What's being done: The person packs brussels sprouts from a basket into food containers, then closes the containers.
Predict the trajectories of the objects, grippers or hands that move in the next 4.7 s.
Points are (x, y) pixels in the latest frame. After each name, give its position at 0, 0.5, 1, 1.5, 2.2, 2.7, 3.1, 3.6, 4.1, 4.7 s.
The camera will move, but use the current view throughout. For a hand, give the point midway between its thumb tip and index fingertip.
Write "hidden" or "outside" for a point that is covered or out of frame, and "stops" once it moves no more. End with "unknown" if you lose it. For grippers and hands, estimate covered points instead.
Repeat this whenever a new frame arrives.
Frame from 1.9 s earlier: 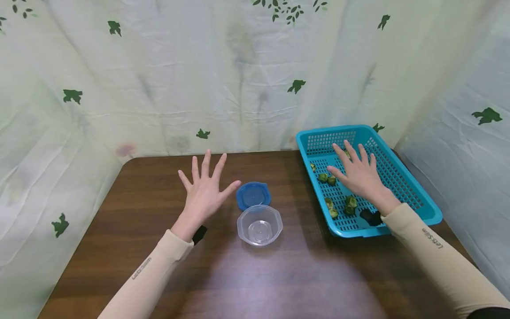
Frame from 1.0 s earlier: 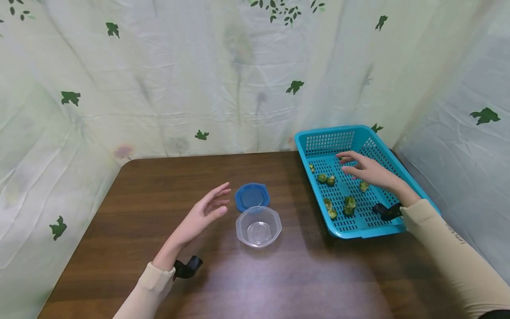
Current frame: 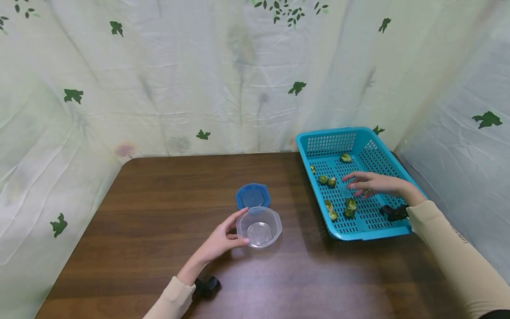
green brussels sprout: (351, 205) (351, 205) (351, 205) (351, 205) (348, 193) (336, 189) (324, 191) (305, 199) (288, 209) (271, 221)
right hand: (340, 183) (340, 188) (340, 197) (341, 200) (338, 189) (326, 186) (314, 187) (295, 196) (278, 206) (261, 219)

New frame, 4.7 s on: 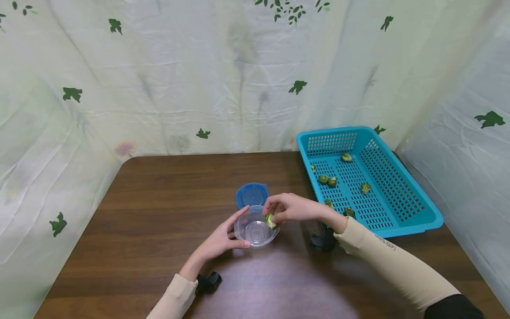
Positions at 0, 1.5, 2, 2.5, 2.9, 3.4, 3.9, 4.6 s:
green brussels sprout: (271, 221) (255, 233) stops
right hand: (261, 219) (270, 210) (286, 197) (301, 191) (313, 186) (320, 182) (322, 188) (321, 200)

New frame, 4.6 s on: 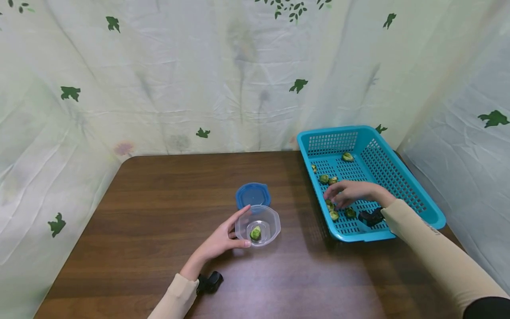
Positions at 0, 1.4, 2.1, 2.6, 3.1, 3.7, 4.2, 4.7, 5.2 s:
pale green brussels sprout: (330, 206) (333, 189) (325, 187) (306, 193) (287, 205) (273, 216) (266, 225) stops
right hand: (321, 201) (323, 186) (316, 183) (297, 190) (277, 202) (264, 213) (256, 223) (258, 222) (272, 206)

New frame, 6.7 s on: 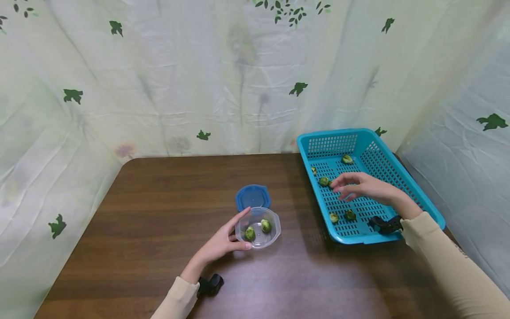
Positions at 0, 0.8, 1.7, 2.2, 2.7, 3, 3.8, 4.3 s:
dark green brussels sprout: (350, 215) (350, 215) (350, 215) (350, 216) (350, 216) (349, 216) (345, 198) (324, 189)
right hand: (327, 188) (336, 192) (339, 206) (340, 209) (340, 210) (340, 210) (336, 196) (333, 198)

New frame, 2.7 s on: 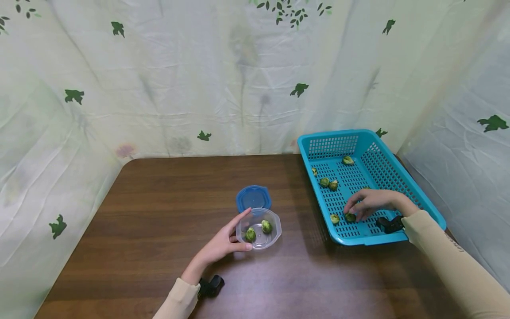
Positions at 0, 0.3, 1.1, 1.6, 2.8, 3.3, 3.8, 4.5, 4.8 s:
dark green brussels sprout: (351, 217) (350, 217) (346, 199) (325, 190) (325, 189) (325, 190) (327, 189) (328, 183) (326, 182)
right hand: (341, 211) (341, 211) (337, 197) (333, 199) (314, 189) (313, 192) (316, 190) (321, 182) (319, 181)

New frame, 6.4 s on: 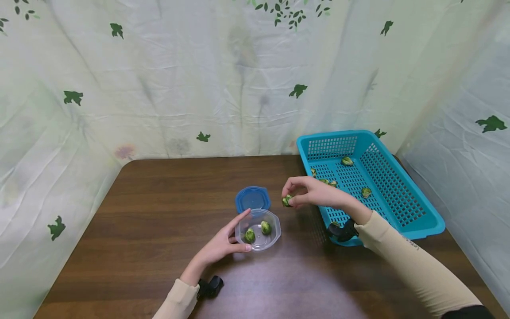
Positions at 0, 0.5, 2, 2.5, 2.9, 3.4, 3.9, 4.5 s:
dark green brussels sprout: (288, 201) (276, 209) (255, 225) stops
right hand: (279, 200) (267, 208) (257, 218) (270, 204) (283, 199) (299, 194) (314, 191) (324, 192)

